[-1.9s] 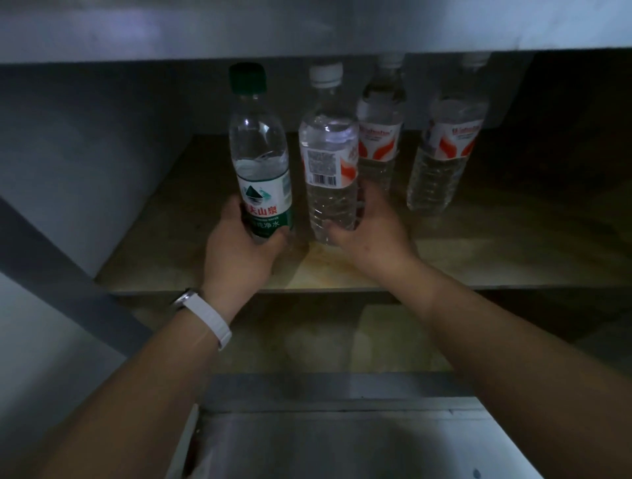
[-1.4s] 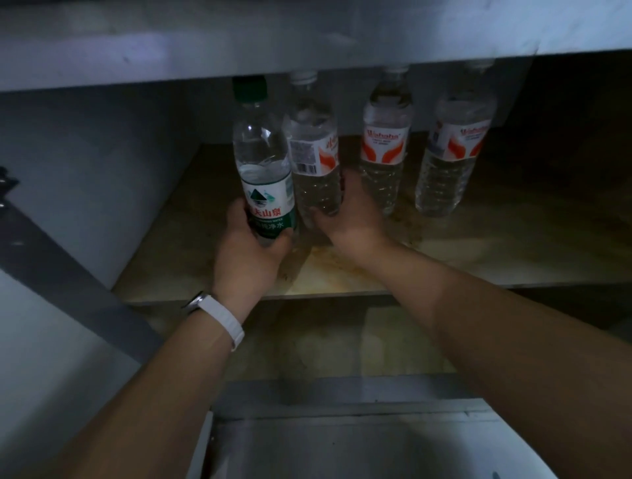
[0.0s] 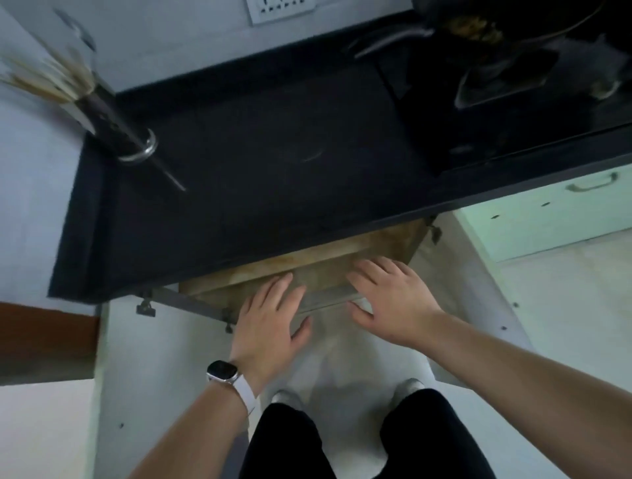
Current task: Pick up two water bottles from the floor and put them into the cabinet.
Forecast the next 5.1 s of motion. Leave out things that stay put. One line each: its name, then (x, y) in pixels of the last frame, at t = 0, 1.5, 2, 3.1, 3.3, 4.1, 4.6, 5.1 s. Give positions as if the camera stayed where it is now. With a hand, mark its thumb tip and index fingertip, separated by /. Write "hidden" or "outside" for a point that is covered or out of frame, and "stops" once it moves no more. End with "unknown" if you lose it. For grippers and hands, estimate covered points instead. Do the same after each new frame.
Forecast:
left hand: (306, 317)/(298, 291) outside outside unknown
right hand: (352, 304)/(359, 285) outside unknown

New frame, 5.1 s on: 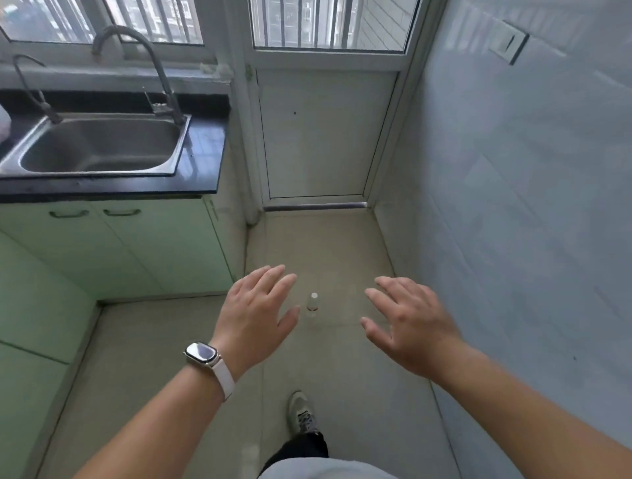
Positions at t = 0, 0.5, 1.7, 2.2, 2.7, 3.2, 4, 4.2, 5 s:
clear water bottle with red and white label: (273, 337) (273, 337) (273, 337) (273, 337) (272, 336) (274, 338) (274, 324) (269, 314) (218, 303)
clear water bottle with red and white label: (313, 305) (313, 305) (313, 305) (313, 305) (312, 304) (309, 306) (306, 289) (305, 279) (268, 255)
left hand: (294, 308)/(287, 282) (278, 247)/(272, 235) (294, 299)/(285, 300) (284, 332)/(266, 329) (282, 331)/(267, 328) (285, 332)/(271, 330) (288, 316)/(266, 311) (285, 305)/(261, 301) (242, 291)/(201, 285)
right hand: (367, 319)/(376, 298) (334, 248)/(340, 238) (321, 284)/(318, 279) (318, 307)/(315, 291) (312, 310)/(310, 295) (308, 310)/(307, 299) (307, 293)/(300, 278) (307, 283)/(298, 266) (270, 263)/(254, 233)

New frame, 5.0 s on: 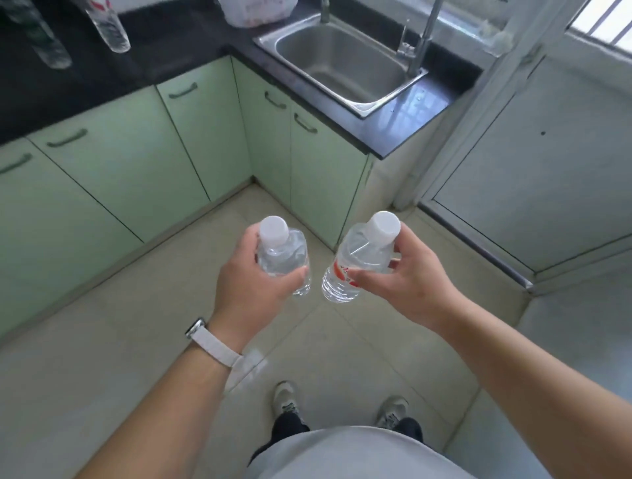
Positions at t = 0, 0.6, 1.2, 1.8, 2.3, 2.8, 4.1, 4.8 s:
clear water bottle with red and white label: (284, 259) (213, 202) (190, 120) outside outside outside hidden hidden
clear water bottle with red and white label: (357, 260) (294, 205) (247, 102) (49, 156) outside outside hidden hidden
left hand: (306, 270)/(279, 234) (242, 216)/(211, 180) (215, 133)/(176, 103) outside outside outside unknown
right hand: (345, 273)/(361, 230) (280, 217)/(294, 174) (239, 112)/(236, 67) (32, 165)/(14, 127) outside outside unknown

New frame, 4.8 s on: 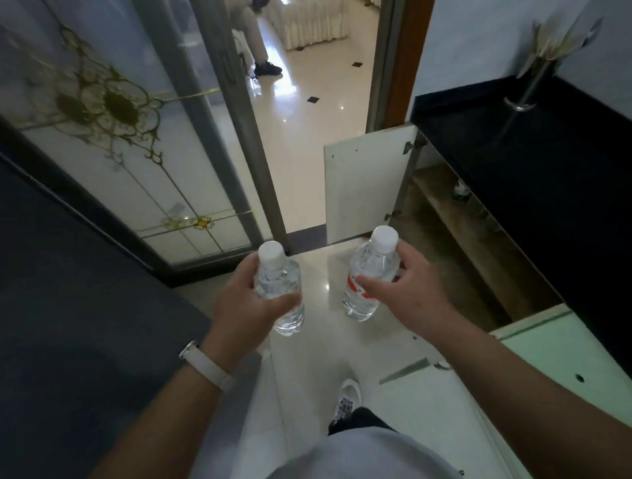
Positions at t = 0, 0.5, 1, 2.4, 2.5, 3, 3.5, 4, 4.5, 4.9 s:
clear water bottle with red and white label: (280, 289) (332, 173) (348, 119) (421, 177) (423, 184) (427, 210) (454, 199) (465, 201) (471, 201) (471, 201)
clear water bottle with red and white label: (370, 275) (405, 175) (402, 124) (447, 189) (445, 200) (447, 227) (471, 219) (480, 219) (485, 218) (487, 216)
left hand: (300, 298)/(279, 258) (340, 201)/(335, 169) (357, 152)/(363, 133) (417, 198)/(420, 191) (420, 205)/(427, 195) (434, 219)/(442, 208) (468, 202)/(475, 191) (478, 205)/(485, 193) (469, 218)/(476, 202) (469, 218)/(478, 201)
right hand: (353, 277)/(373, 245) (391, 192)/(408, 174) (402, 152)/(427, 144) (440, 205)/(463, 207) (439, 212)/(462, 216) (450, 230)/(469, 230) (478, 211)/(495, 212) (480, 214)/(504, 216) (472, 226)/(494, 226) (474, 224)/(496, 223)

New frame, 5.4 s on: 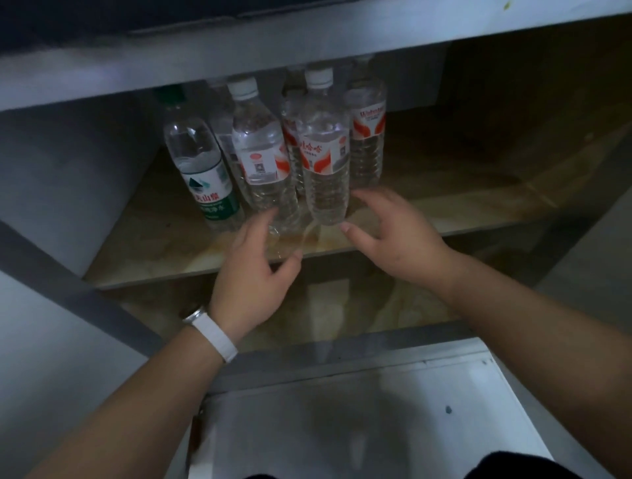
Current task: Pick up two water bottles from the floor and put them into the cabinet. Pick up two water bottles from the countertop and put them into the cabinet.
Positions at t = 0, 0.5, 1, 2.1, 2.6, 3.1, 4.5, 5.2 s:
left hand: (299, 250)/(279, 206) (322, 290)/(310, 246) unknown
right hand: (341, 222)/(348, 185) (444, 212)/(438, 195) unknown

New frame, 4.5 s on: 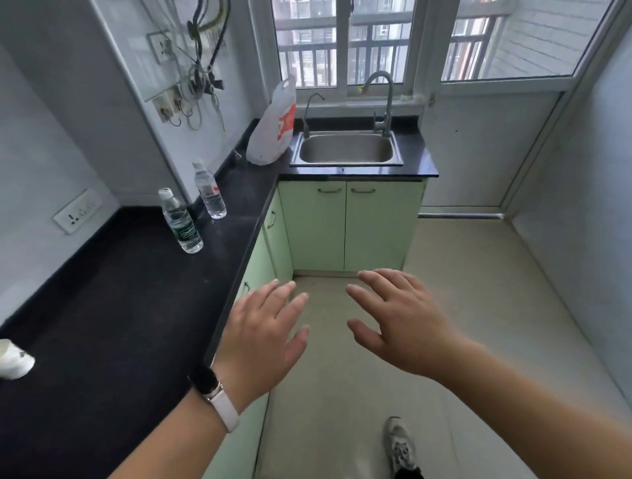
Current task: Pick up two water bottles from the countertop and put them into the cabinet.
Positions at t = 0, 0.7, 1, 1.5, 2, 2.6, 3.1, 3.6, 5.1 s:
white-capped water bottle with dark green label: (181, 222) (181, 222) (181, 222) (181, 222) (181, 224) (179, 233) (180, 228) (175, 249) outside
clear water bottle with red and white label: (209, 192) (209, 192) (209, 192) (209, 192) (209, 192) (210, 191) (202, 196) (199, 213) outside
left hand: (300, 327)/(297, 300) (308, 208)/(295, 197) (270, 196)/(259, 188) (204, 198)/(193, 200) (195, 215)/(173, 217) (192, 215)/(171, 222) (190, 209)/(173, 215) (189, 226)/(170, 233) outside
right hand: (352, 321)/(356, 292) (347, 194)/(339, 182) (310, 179)/(303, 169) (248, 172)/(245, 167) (223, 174)/(220, 164) (218, 187)/(200, 180) (212, 194)/(193, 187) (212, 208)/(187, 203) outside

